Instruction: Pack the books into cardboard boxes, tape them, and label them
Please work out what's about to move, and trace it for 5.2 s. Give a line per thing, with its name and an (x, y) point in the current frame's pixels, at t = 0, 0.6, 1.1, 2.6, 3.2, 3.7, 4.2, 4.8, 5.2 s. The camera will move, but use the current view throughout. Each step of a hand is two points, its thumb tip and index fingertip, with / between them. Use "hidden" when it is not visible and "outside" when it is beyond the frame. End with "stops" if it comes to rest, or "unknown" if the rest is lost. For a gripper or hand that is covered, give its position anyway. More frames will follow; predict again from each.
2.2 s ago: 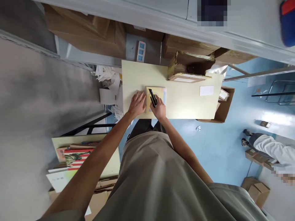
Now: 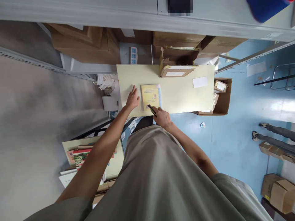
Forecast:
yellow book in clear wrap: (151, 97) (151, 97) (151, 97) (157, 97) (163, 88) (161, 88) stops
yellow and black utility knife: (153, 110) (203, 58) outside outside stops
left hand: (139, 97)/(138, 87) (187, 72)/(190, 65) (230, 18)/(238, 1) unknown
right hand: (155, 115)/(153, 107) (200, 68)/(203, 57) outside (156, 96)/(160, 96) (175, 88)/(170, 88) (166, 90)/(167, 85) (166, 87)/(165, 96) (177, 81)/(167, 88) (179, 80)/(169, 87)

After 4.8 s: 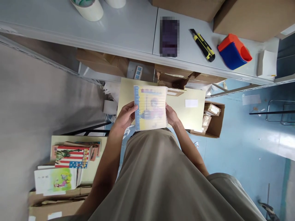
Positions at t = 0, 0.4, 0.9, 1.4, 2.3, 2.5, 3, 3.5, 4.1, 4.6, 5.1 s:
yellow book in clear wrap: (151, 107) (152, 106) (148, 106) (139, 104) (133, 94) stops
small cardboard box with white stickers: (172, 85) (172, 85) (172, 85) (172, 85) (172, 85) (172, 85) (172, 85) (171, 84) (167, 105) (164, 105) (164, 105)
left hand: (138, 106)/(142, 103) (145, 104)/(139, 96) (149, 110)/(150, 103) (128, 105)/(131, 99) (127, 96)/(128, 92) (126, 96)/(126, 94) (143, 96)/(143, 93) (159, 95)/(160, 88) (154, 109)/(151, 108) (158, 113)/(153, 103) (150, 107)/(148, 101)
right hand: (164, 101)/(156, 104) (165, 100)/(158, 104) (153, 108)/(148, 105) (147, 107)/(148, 101) (133, 96)/(136, 97) (136, 99)/(139, 97) (177, 98)/(178, 96) unknown

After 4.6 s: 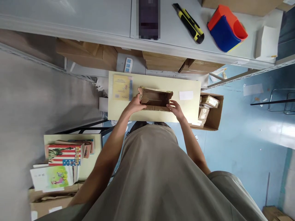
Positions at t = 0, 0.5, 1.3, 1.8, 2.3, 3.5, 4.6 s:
yellow book in clear wrap: (122, 87) (122, 87) (123, 88) (123, 90) (120, 91) (160, 89) (157, 95)
left hand: (148, 107)/(144, 97) (140, 101)/(138, 95) (117, 94)/(117, 91) (117, 97)/(116, 94) (106, 87)/(117, 94) (151, 92)/(154, 87) (149, 96)/(156, 91)
right hand: (165, 104)/(168, 101) (169, 102)/(169, 101) (120, 93)/(126, 91) (122, 89)/(126, 91) (112, 96)/(118, 96) (164, 102)/(166, 93) (163, 102)/(170, 86)

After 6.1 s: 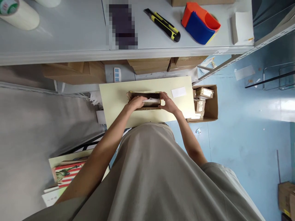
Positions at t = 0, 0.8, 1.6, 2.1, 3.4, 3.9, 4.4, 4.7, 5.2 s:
small cardboard box with white stickers: (147, 101) (148, 101) (147, 99) (146, 98) (154, 103) stops
orange and blue tape dispenser: (201, 23) (201, 23) (201, 23) (201, 23) (201, 23) (201, 23) (196, 22) (198, 22) (159, 89)
left hand: (143, 104)/(148, 101) (145, 102)/(147, 98) (132, 99)/(131, 93) (144, 108)/(139, 97) (140, 105)/(141, 102) (149, 94)/(151, 90) (186, 40)/(189, 34) (177, 56)/(180, 53) (156, 100)/(153, 100)
right hand: (159, 106)/(158, 90) (157, 105)/(159, 91) (160, 93)/(161, 87) (154, 86)/(156, 86) (165, 101)/(165, 99) (172, 90)/(171, 87) (198, 23)/(199, 20) (196, 30)/(196, 31) (161, 98)/(163, 96)

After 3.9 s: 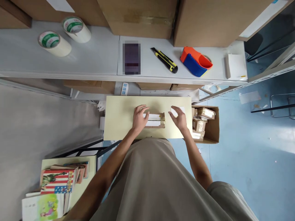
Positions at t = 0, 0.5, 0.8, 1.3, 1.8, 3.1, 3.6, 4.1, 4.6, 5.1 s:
orange and blue tape dispenser: (196, 61) (193, 60) (194, 61) (153, 112) (137, 120) (150, 128) (147, 123) (152, 123) (159, 122) (166, 120)
left hand: (147, 112)/(150, 109) (180, 75)/(184, 71) (171, 88)/(175, 85) (148, 122)/(147, 120) (124, 119)/(132, 117) (131, 121)/(131, 123) (136, 118)/(137, 121) unknown
right hand: (169, 111)/(169, 108) (194, 62)/(196, 58) (192, 66)/(193, 66) (154, 121)/(157, 118) (134, 128)/(143, 125) (144, 130)/(160, 130) (144, 124)/(157, 126) (148, 124)/(160, 126) (155, 124)/(166, 124) (161, 123)/(170, 123)

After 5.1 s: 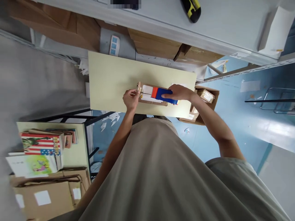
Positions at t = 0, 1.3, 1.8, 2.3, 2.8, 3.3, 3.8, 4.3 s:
small cardboard box with white stickers: (151, 95) (151, 95) (156, 95) (156, 95) (156, 95) (155, 95) (153, 93) (147, 85)
orange and blue tape dispenser: (165, 95) hidden (192, 86) outside (231, 2) stops
left hand: (139, 91)/(137, 91) (137, 92)/(137, 91) (163, 80)/(161, 72) (233, 36)/(245, 7) (144, 83)/(141, 78) (145, 93)/(142, 97) (138, 90)/(138, 95) (132, 98)/(135, 96)

